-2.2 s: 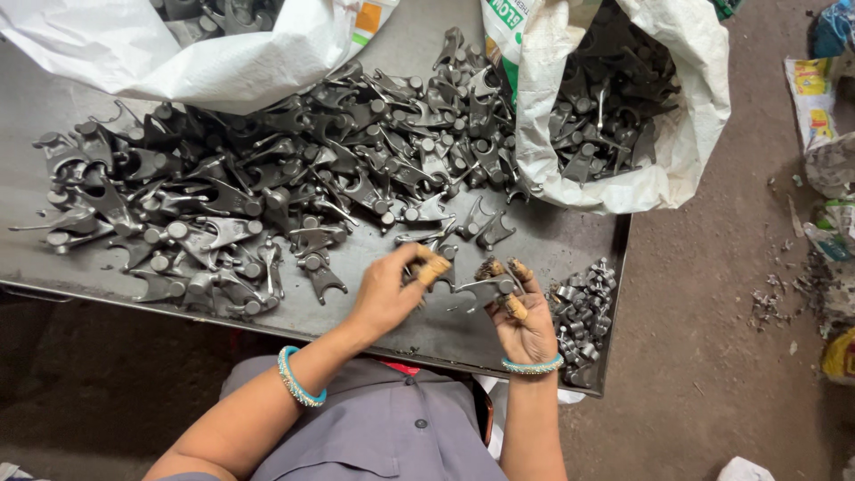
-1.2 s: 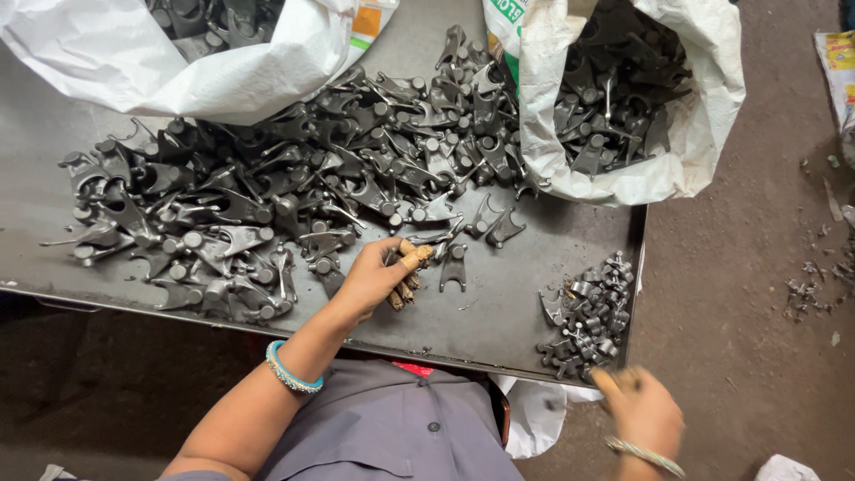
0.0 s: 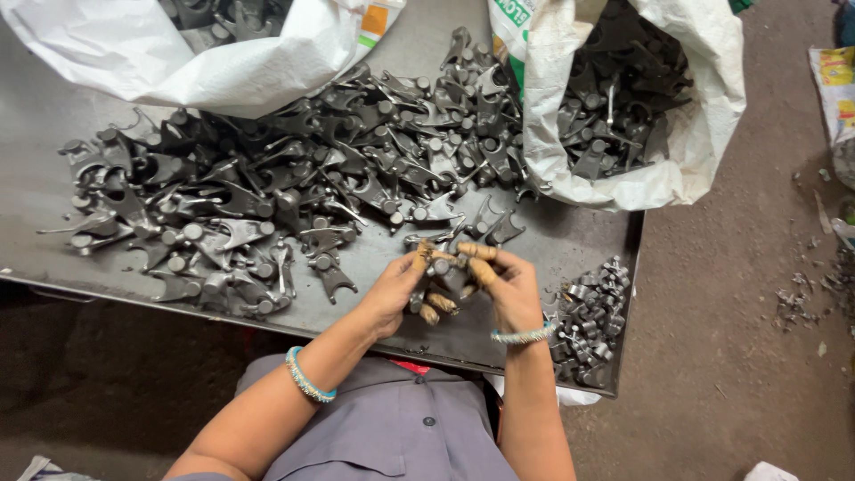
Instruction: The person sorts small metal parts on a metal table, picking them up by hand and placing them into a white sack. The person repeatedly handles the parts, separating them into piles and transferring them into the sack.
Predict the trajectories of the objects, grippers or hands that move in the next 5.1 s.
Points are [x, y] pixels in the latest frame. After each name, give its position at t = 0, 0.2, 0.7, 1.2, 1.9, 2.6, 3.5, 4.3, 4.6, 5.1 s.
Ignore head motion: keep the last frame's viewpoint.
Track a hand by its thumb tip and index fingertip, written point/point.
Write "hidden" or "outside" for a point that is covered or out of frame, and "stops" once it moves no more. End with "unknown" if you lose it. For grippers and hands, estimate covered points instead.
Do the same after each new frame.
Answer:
grey metal shift fork: [452, 275] [446, 267] [487, 309] [623, 394] hidden hidden hidden hidden hidden hidden
grey metal shift fork: [504, 230] [504, 230] [504, 230] [504, 230] [478, 283] [519, 344] hidden hidden hidden hidden
grey metal shift fork: [482, 219] [482, 219] [482, 219] [482, 219] [482, 219] [482, 219] [504, 232] [458, 260] [368, 278] [382, 249]
grey metal shift fork: hidden hidden hidden hidden hidden hidden hidden [442, 243] [449, 238] [488, 250]
left hand: [435, 245]/[457, 252] [433, 240]/[445, 237] [445, 260]/[459, 262] [426, 240]/[436, 244] [421, 237]/[426, 231] [422, 248]/[425, 236] [428, 248]/[428, 227] [421, 235]/[433, 233] [401, 236]/[413, 222] [428, 254]/[417, 199]
right hand: [472, 257]/[464, 242] [471, 241]/[460, 228] [502, 306]/[503, 293] [594, 393]/[611, 387] [478, 297]/[496, 278] [523, 360]/[531, 339] [480, 227]/[510, 226] [491, 251]/[487, 252] [435, 253]/[474, 228] [485, 258]/[510, 235]

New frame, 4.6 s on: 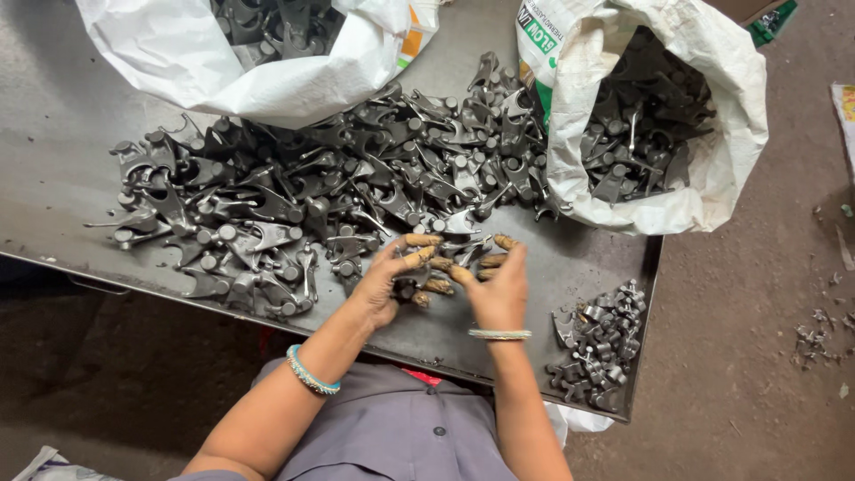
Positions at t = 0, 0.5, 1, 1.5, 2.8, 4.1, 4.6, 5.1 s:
grey metal shift fork: [410, 283] [422, 256] [440, 259] hidden hidden hidden hidden hidden
grey metal shift fork: [472, 253] [509, 266] [531, 281] [404, 287] [430, 305] [405, 294] [427, 295] [417, 300]
grey metal shift fork: hidden [463, 248] [463, 248] [456, 247] [473, 294] [413, 285] hidden hidden
grey metal shift fork: [457, 222] [457, 222] [457, 222] [457, 222] [457, 222] [511, 272] [486, 269] [457, 276]
left hand: [427, 247]/[438, 235] [450, 267]/[441, 213] [459, 270]/[458, 235] [403, 238]/[426, 243] [436, 256]/[467, 262] [414, 253]/[433, 247] [430, 256]/[453, 251] [425, 256]/[446, 251]
right hand: [456, 266]/[496, 244] [506, 274]/[531, 253] [549, 290]/[535, 286] [445, 267]/[451, 236] [508, 287]/[486, 277] [521, 282]/[513, 275] [503, 283]/[502, 269] [464, 303]/[494, 278]

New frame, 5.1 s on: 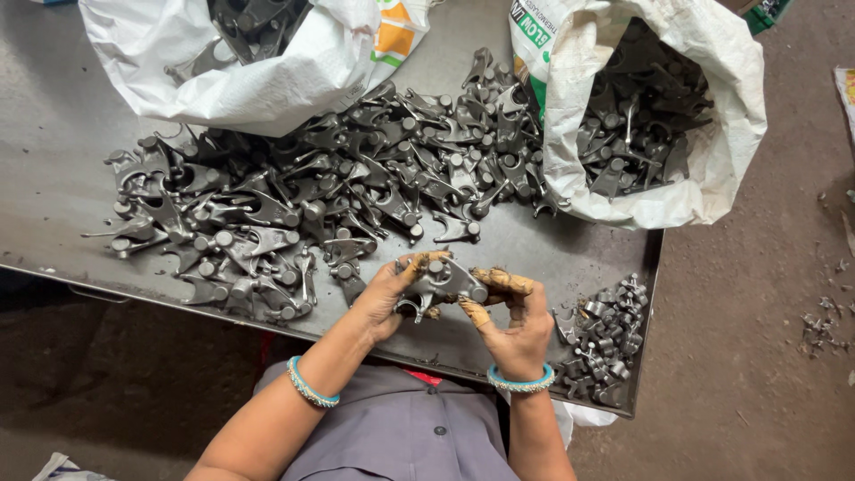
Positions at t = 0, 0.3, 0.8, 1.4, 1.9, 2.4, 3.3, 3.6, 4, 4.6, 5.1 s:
grey metal shift fork: [457, 230] [457, 230] [459, 252] [460, 276] [472, 291] [622, 435] hidden hidden hidden hidden hidden
grey metal shift fork: hidden hidden hidden hidden hidden hidden [480, 210] [503, 260] [519, 288] [520, 287] [424, 287]
left hand: [424, 257]/[446, 252] [458, 264]/[475, 245] [693, 35]/[678, 19] [448, 251]/[450, 232] [462, 265]/[465, 273] [468, 190]/[468, 161] [462, 186]/[463, 184] [457, 211]/[461, 210] [465, 226]/[466, 228] [490, 247]/[492, 226] [439, 245]/[451, 241]
right hand: [465, 304]/[494, 278] [489, 274]/[502, 256] [467, 242]/[465, 211] [475, 289]/[490, 262] [498, 303]/[498, 282] [608, 431]/[620, 425] [464, 227]/[485, 197] [495, 273]/[517, 262] [542, 297]/[527, 282] [544, 296]/[530, 284] [482, 220]/[490, 203]

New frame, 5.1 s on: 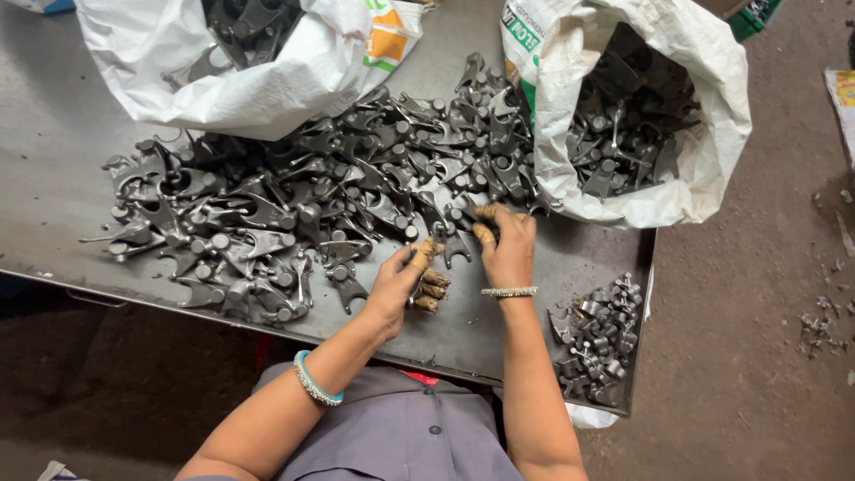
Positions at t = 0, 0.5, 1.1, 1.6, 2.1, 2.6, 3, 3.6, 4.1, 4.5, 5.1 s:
grey metal shift fork: [417, 287] [441, 282] [434, 296] [416, 293] [437, 302] [423, 297] hidden hidden hidden hidden hidden
grey metal shift fork: [456, 246] [496, 266] [454, 286] [427, 279] hidden hidden hidden hidden hidden hidden hidden
grey metal shift fork: hidden [474, 245] [474, 245] [499, 264] [458, 281] [438, 273] [522, 231] hidden hidden hidden hidden
grey metal shift fork: hidden [481, 225] [481, 225] [481, 225] [481, 225] [496, 239] [574, 234] hidden hidden hidden hidden
grey metal shift fork: hidden hidden hidden hidden hidden hidden hidden hidden hidden [476, 261] [494, 265]
left hand: [432, 246]/[444, 242] [470, 261]/[469, 245] [437, 246]/[466, 253] [418, 242]/[440, 248] [435, 249]/[463, 251] [422, 244]/[448, 245] [517, 196]/[533, 199] [444, 223]/[439, 185] [358, 288]/[350, 227] [421, 275]/[424, 227] [419, 274]/[416, 242]
right hand: [474, 221]/[481, 204] [489, 273]/[511, 261] [489, 262]/[489, 249] [494, 270]/[503, 251] [477, 251]/[480, 236] [478, 243]/[503, 222] [598, 214]/[591, 195] [476, 195]/[490, 167] [393, 259]/[386, 209] [472, 283]/[478, 242] [489, 266]/[505, 252]

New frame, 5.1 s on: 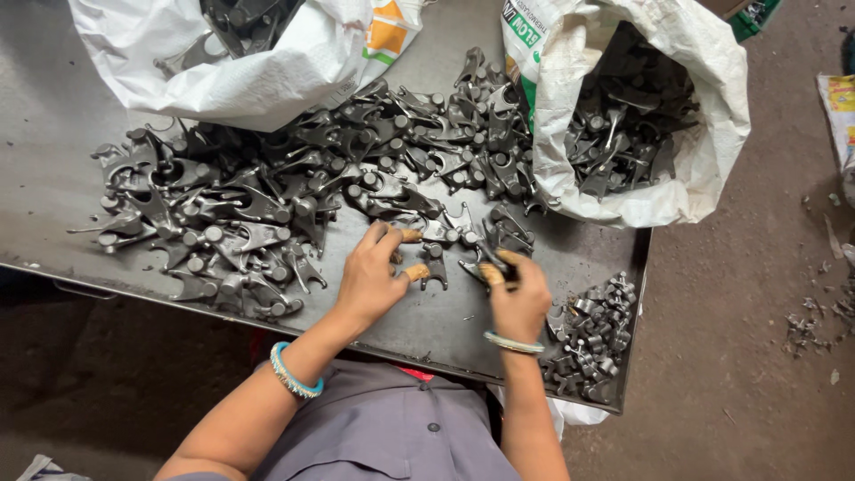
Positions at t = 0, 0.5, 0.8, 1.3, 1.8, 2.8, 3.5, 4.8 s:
grey metal shift fork: [492, 261] [478, 283] [412, 268] [419, 275] hidden hidden hidden hidden
grey metal shift fork: hidden hidden [480, 267] [497, 292] [435, 303] [412, 291] [426, 299] [392, 292]
grey metal shift fork: hidden hidden [490, 241] [490, 241] [491, 248] [508, 268] [482, 283] [408, 278]
grey metal shift fork: hidden [514, 248] [514, 248] [514, 248] [514, 248] [514, 248] [514, 248] [499, 259]
left hand: [417, 269]/[415, 236] [448, 257]/[474, 261] [400, 228]/[429, 237] [413, 249]/[441, 239] [430, 257]/[468, 264] [431, 262]/[447, 248] [440, 256]/[463, 265] [405, 245]/[419, 246]
right hand: [487, 262]/[504, 248] [521, 279]/[505, 273] [477, 284]/[504, 267] [508, 296]/[516, 284] [486, 274]/[503, 250] [533, 269]/[517, 259] [513, 276]/[497, 271] [484, 266]/[495, 244]

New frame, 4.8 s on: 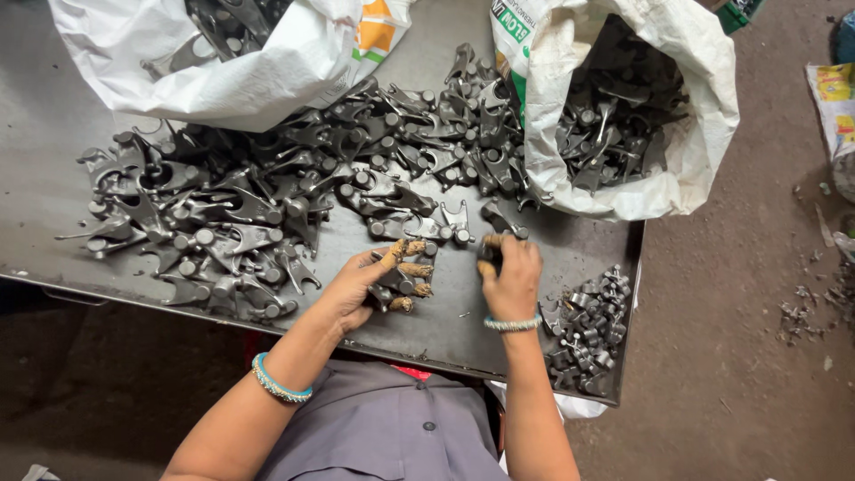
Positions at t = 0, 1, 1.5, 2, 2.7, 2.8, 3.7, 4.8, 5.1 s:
grey metal shift fork: [494, 254] [417, 280] [417, 279] [427, 284] [498, 238] [577, 165] hidden hidden hidden
grey metal shift fork: [501, 220] [496, 208] [497, 258] [523, 239] [574, 233] [611, 177] hidden hidden hidden
grey metal shift fork: [457, 223] [457, 223] [457, 223] [457, 223] [457, 223] [458, 227] [469, 257] [430, 275] [391, 273]
left hand: [400, 242]/[414, 243] [415, 244]/[453, 247] [420, 240]/[450, 245] [422, 247]/[455, 253] [504, 190]/[528, 198] [580, 101]/[604, 114] [387, 264]/[404, 182] [408, 234]/[439, 242] [393, 227]/[415, 229]
right hand: [480, 262]/[490, 239] [479, 214]/[499, 182] [511, 255]/[514, 227] [502, 236]/[536, 215] [590, 203]/[579, 185] [634, 160]/[635, 147] [460, 268]/[474, 261] [466, 271]/[468, 249] [468, 260]/[483, 230]

